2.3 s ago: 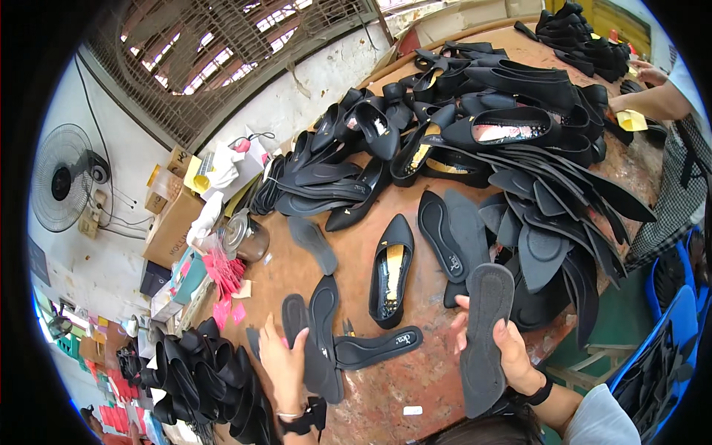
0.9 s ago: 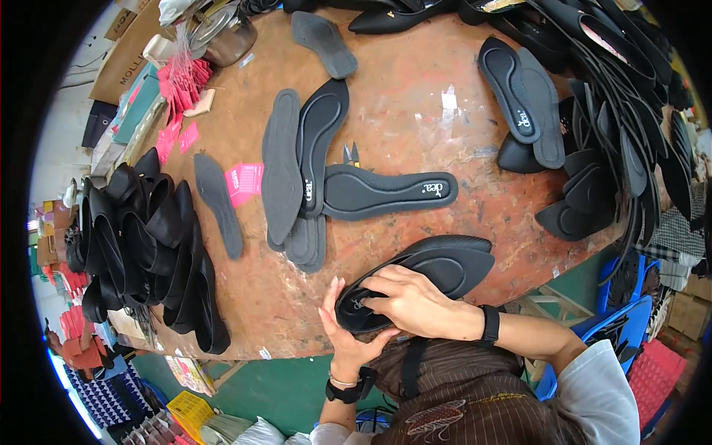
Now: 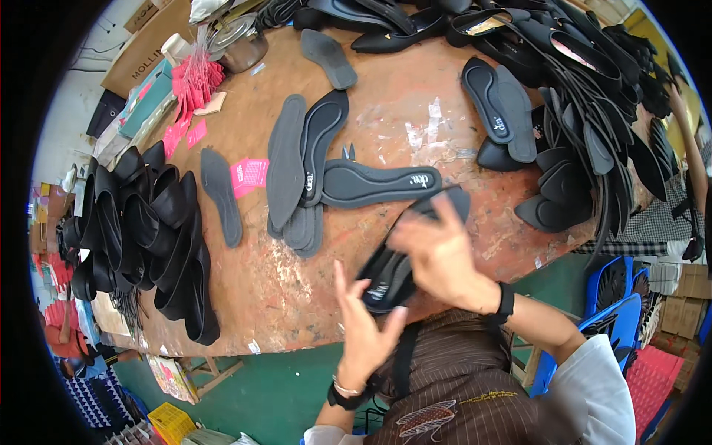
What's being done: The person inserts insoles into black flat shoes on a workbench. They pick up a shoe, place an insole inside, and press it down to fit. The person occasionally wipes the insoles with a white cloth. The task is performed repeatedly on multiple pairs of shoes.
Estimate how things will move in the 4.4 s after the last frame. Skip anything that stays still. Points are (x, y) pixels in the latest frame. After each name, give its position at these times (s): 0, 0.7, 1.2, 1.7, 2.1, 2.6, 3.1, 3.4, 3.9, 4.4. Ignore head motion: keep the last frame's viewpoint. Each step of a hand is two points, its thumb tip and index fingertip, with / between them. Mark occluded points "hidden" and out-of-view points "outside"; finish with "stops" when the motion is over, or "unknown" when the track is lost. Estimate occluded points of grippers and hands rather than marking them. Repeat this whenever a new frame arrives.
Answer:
black flat shoe with yellow inner sole: (409, 247) (430, 238) (432, 237) (432, 237) (431, 231) (425, 231) (58, 182) hidden hidden hidden
black cushioned insole: (414, 247) (434, 255) (436, 255) (437, 254) (435, 249) (430, 252) hidden hidden hidden hidden
black cushioned insole: (516, 111) (516, 111) (516, 111) (516, 111) (516, 111) (516, 111) (506, 109) (444, 88) (456, 133) (540, 176)
black cushioned insole with logo: (486, 99) (486, 99) (486, 99) (486, 99) (486, 99) (486, 99) (470, 92) (428, 89) (363, 168) (348, 100)
left hand: (393, 304)/(369, 282) (453, 325)/(441, 309) (458, 321)/(447, 294) (459, 320)/(448, 297) (461, 319)/(448, 297) (460, 323)/(449, 296) (93, 302)/(69, 279) (123, 200)/(103, 184) (367, 226)/(362, 215) (456, 152)/(482, 127)
right hand: (416, 252)/(404, 241) (428, 250)/(424, 230) (435, 246)/(431, 217) (444, 259)/(429, 223) (430, 241)/(426, 219) (421, 238)/(427, 235) (468, 126)/(490, 96) (444, 151)/(451, 114) (444, 186)/(443, 146) (564, 229)/(548, 193)

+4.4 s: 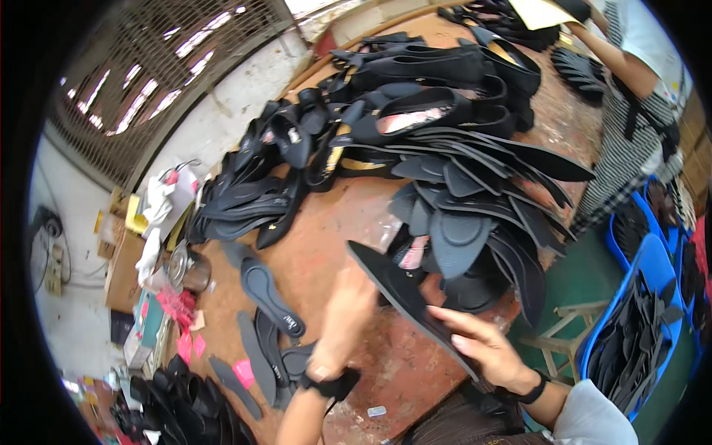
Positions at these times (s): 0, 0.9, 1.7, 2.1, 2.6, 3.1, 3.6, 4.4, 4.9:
black flat shoe with pink inner sole: (409, 258) (339, 417) (337, 418) (325, 425) (338, 424) (360, 384) (357, 381) (358, 380) (195, 423)
black cushioned insole: (412, 306) (465, 355) (369, 409) (368, 404) (363, 399) (397, 390) (389, 380) (390, 380) hidden
left hand: (364, 298)/(371, 266) (383, 412)/(357, 397) (381, 442)/outside (358, 438)/(334, 425) (376, 424)/(351, 421) (427, 426)/(414, 415) (429, 421)/(410, 408) (431, 419)/(413, 405) outside
right hand: (454, 340)/(433, 310) (462, 349)/(437, 345) outside/(343, 437) (368, 443)/(353, 438) (361, 388)/(347, 383) (403, 407)/(387, 401) (379, 377)/(365, 357) (367, 372)/(372, 366) (294, 311)/(297, 288)

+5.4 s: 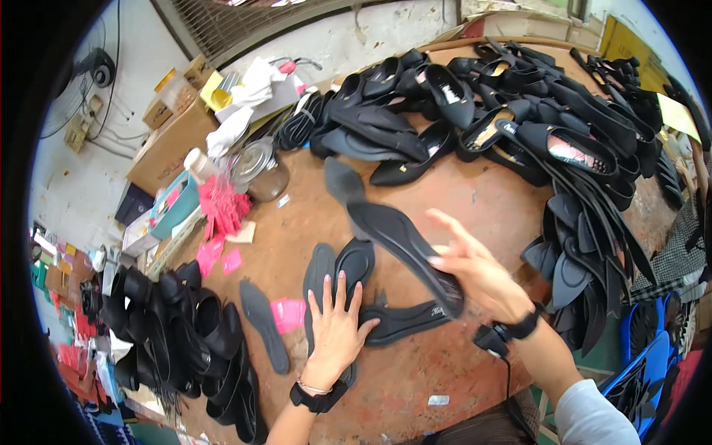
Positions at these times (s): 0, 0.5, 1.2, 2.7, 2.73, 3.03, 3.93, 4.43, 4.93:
black cushioned insole with logo: (407, 254) (566, 303) (583, 329) (549, 352) (552, 354) (534, 345) (433, 401) (435, 390) (465, 391)
black flat shoe with pink inner sole: (414, 160) (414, 160) (414, 160) (414, 160) (414, 160) (426, 350) (423, 402) (432, 389) (457, 363)
stack of black insoles: (373, 130) (373, 130) (385, 132) (356, 263) stops
left hand: (374, 320)/(357, 281) (457, 164)/(435, 138) (457, 178)/(430, 157) (384, 319)/(314, 302) (405, 335)/(331, 314) (428, 408)/(421, 406) (407, 435)/(371, 406) (420, 425)/(395, 413) (478, 426)/(468, 416)
right hand: (435, 257)/(424, 231) (560, 310)/(546, 316) (580, 335)/(551, 324) (564, 317)/(526, 317) (566, 315)/(529, 315) (531, 358)/(516, 335) (399, 432)/(385, 420) (432, 400)/(422, 389) (473, 408)/(464, 394)

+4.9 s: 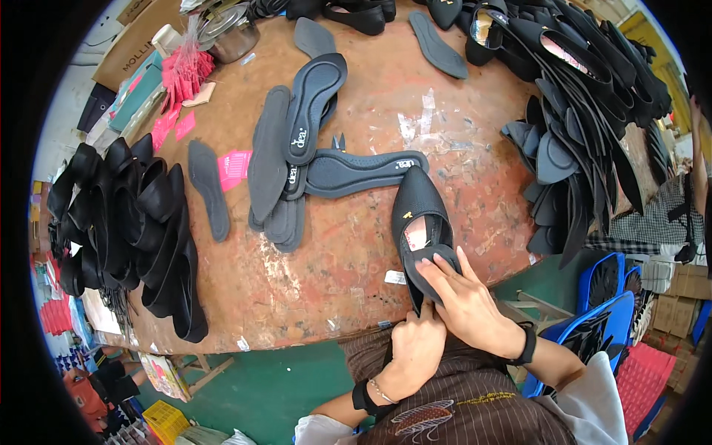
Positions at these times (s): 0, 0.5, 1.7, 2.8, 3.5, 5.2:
black cushioned insole with logo: (432, 270) (424, 253) (377, 277) hidden hidden hidden
black flat shoe with pink inner sole: (423, 236) (420, 234) (380, 264) (123, 182) stops
black cushioned insole with logo: (365, 171) (365, 171) (365, 171) (494, 129) (557, 194) (416, 273)
black flat shoe with yellow inner sole: (385, 4) (385, 4) (385, 4) (385, 4) (433, 112) (407, 270)
black flat shoe with pink inner sole: (354, 16) (354, 16) (354, 16) (354, 16) (361, 114) (357, 189)
left hand: (442, 326)/(431, 310) (449, 322)/(435, 303) (370, 359)/(353, 344) (365, 77)/(349, 31) (403, 177)/(371, 162) (365, 306)/(355, 291)
right hand: (440, 294)/(430, 272) (427, 247)/(421, 214) (423, 217)/(406, 207) (505, 179)/(499, 150) (559, 192)/(531, 175) (390, 312)/(371, 299)

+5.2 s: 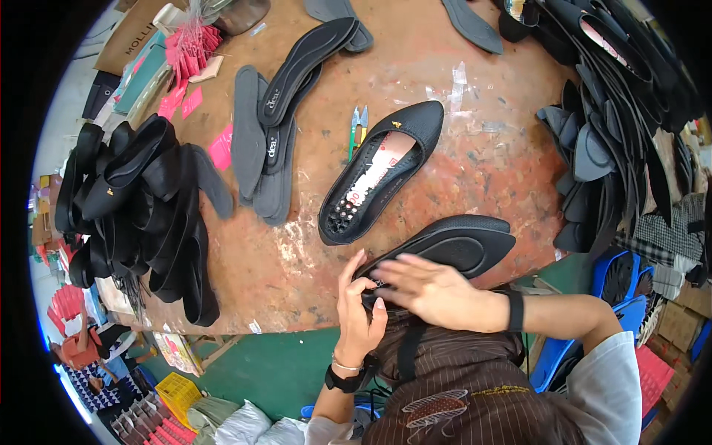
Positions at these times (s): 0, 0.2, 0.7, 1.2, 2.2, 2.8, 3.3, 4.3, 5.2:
black cushioned insole with logo: (439, 261) (443, 250) (476, 235) (475, 227) (481, 230) (462, 240) hidden hidden hidden
black flat shoe with yellow inner sole: (432, 261) (435, 256) (481, 209) (477, 207) (482, 208) (465, 223) (371, 234) (224, 249) (224, 249)
black flat shoe with pink inner sole: (378, 172) (378, 172) (378, 172) (378, 172) (378, 172) (378, 172) (378, 172) (403, 265) (403, 260)
black insole with gray underside: (472, 22) (472, 22) (472, 22) (472, 22) (472, 22) (472, 22) (442, 17) (416, 260) (411, 258)
left hand: (384, 295)/(373, 278) (405, 293)/(379, 274) (469, 305)/(467, 278) (464, 302)/(467, 266) (462, 300)/(466, 266) (451, 319)/(450, 293) (245, 319)/(225, 300) (385, 307)/(306, 277) (353, 291)/(340, 277)
right hand: (409, 301)/(390, 286) (436, 280)/(421, 263) (494, 254)/(493, 247) (485, 224)/(480, 196) (478, 224)/(485, 190) (468, 211)/(461, 199) (448, 34)/(460, 25) (393, 297)/(376, 283) (398, 290)/(379, 273)

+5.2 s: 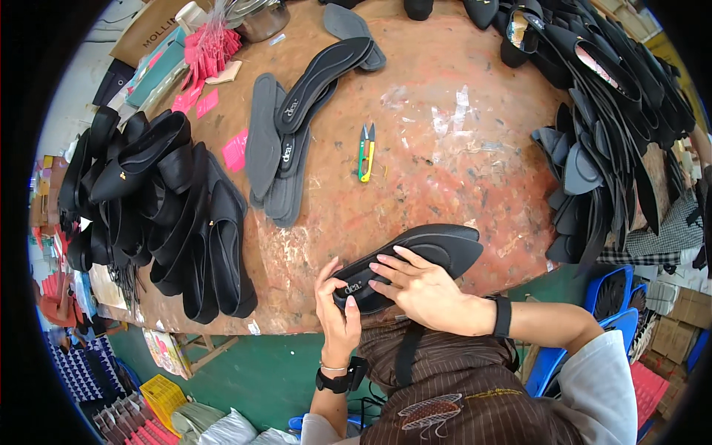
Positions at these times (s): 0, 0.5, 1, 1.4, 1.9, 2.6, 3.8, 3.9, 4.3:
black flat shoe with pink inner sole: (403, 267) (432, 220) (434, 219) (435, 218) (430, 216) (408, 233) hidden hidden hidden
black insole with gray underside: (409, 267) (439, 249) (439, 238) (438, 237) (434, 234) (409, 255) hidden hidden hidden
pair of dark insoles: hidden hidden hidden hidden hidden hidden (466, 91) (476, 98) (473, 116)
left hand: (354, 296)/(342, 283) (454, 310)/(443, 287) (456, 310)/(445, 280) (457, 311)/(445, 294) (461, 303)/(446, 287) (419, 318)/(412, 310) (484, 149)/(456, 81) (486, 153)/(461, 89) (480, 171)/(461, 115)
right hand: (397, 298)/(379, 281) (450, 267)/(450, 247) (448, 243)/(438, 212) (448, 259)/(435, 219) (433, 224)/(426, 194) (419, 225)/(405, 217) (471, 86)/(467, 77) (480, 97)/(476, 83) (481, 119)/(476, 101)

